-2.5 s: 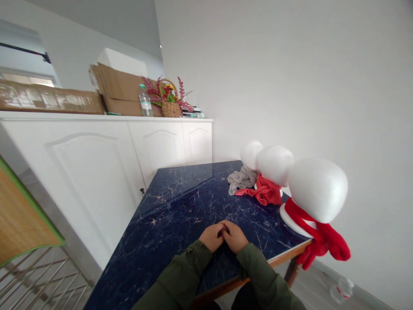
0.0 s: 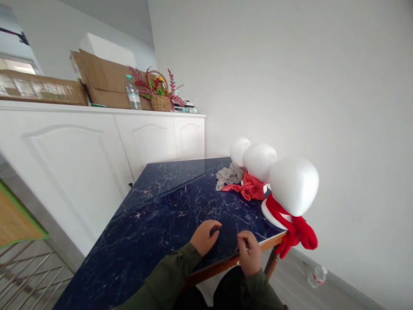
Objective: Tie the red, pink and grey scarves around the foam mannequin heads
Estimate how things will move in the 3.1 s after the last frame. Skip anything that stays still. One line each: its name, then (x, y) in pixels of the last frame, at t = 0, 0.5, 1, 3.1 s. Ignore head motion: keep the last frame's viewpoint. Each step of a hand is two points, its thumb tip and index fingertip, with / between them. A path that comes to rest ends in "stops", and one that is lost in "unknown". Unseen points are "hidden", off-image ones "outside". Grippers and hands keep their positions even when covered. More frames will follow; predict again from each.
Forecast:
white foam mannequin head: (292, 189) (267, 187) (240, 186) (130, 168)
red scarf: (294, 229) (271, 234) (245, 240) (243, 150)

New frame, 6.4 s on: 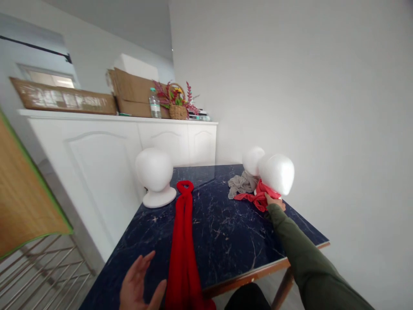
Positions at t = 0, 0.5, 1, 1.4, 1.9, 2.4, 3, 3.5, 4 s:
white foam mannequin head: (276, 175) (278, 177) (240, 211) (261, 214) (257, 211) stops
pink scarf: (259, 197) (261, 199) (225, 244) (228, 237) (233, 241) (229, 238) (228, 218) (260, 146) (202, 213)
left hand: (161, 275)/(143, 254) (206, 296)/(207, 273) (256, 249)/(246, 252) (255, 246)/(247, 249) (237, 246)/(243, 249) (222, 231)/(221, 245) (204, 198)/(205, 197) (199, 122)/(199, 120) (184, 152)/(182, 145)

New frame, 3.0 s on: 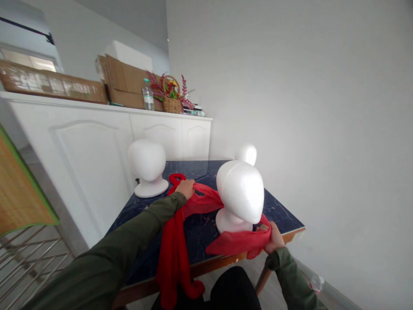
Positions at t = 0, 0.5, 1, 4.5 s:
white foam mannequin head: (247, 155) (247, 155) (247, 155) (236, 181)
pink scarf: (216, 207) (246, 140) (192, 201) (183, 204)
left hand: (195, 189)/(195, 188) (191, 115)/(192, 114) (176, 144)/(175, 138) (220, 252)/(224, 236)
right hand: (264, 219)/(267, 226) (314, 161)/(307, 166) (203, 266)/(196, 256) (240, 214)/(230, 218)

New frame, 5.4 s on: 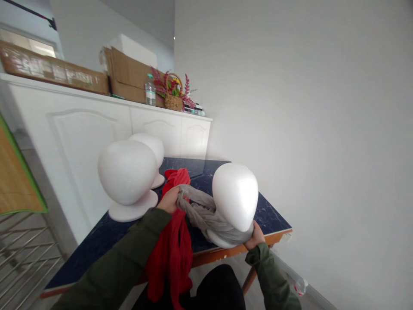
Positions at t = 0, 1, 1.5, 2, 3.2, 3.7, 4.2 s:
white foam mannequin head: (235, 200) (235, 200) (235, 200) (235, 200) (74, 227) (73, 224) (72, 222)
grey scarf: (206, 215) (257, 213) (184, 206) (173, 226) stops
right hand: (246, 218)/(242, 218) (279, 199)/(280, 194) unknown

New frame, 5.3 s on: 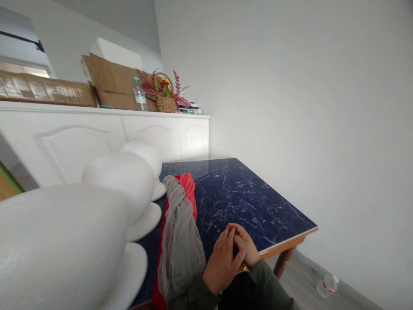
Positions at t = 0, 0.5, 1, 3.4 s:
white foam mannequin head: (65, 254) (65, 254) (65, 254) (231, 187)
left hand: (241, 252)/(235, 230) (241, 252)/(234, 230) (241, 253)/(234, 230) (230, 235)/(217, 205)
right hand: (233, 236)/(229, 226) (233, 237)/(229, 226) (233, 236)/(229, 225) (228, 230)/(233, 206)

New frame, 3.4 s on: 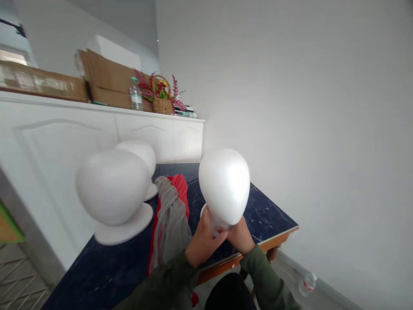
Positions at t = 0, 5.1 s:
white foam mannequin head: (224, 189) (234, 193)
grey scarf: (171, 226) (231, 253)
right hand: (221, 228)/(226, 206) (230, 234)/(224, 233)

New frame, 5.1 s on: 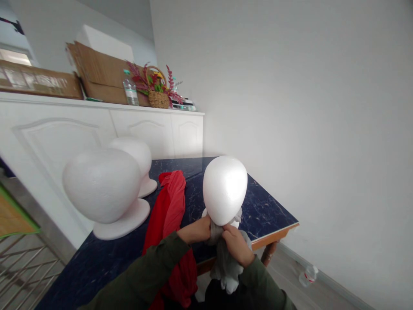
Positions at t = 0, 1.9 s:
grey scarf: (224, 250) (212, 229)
right hand: (222, 232)/(215, 231) (226, 225)/(229, 230)

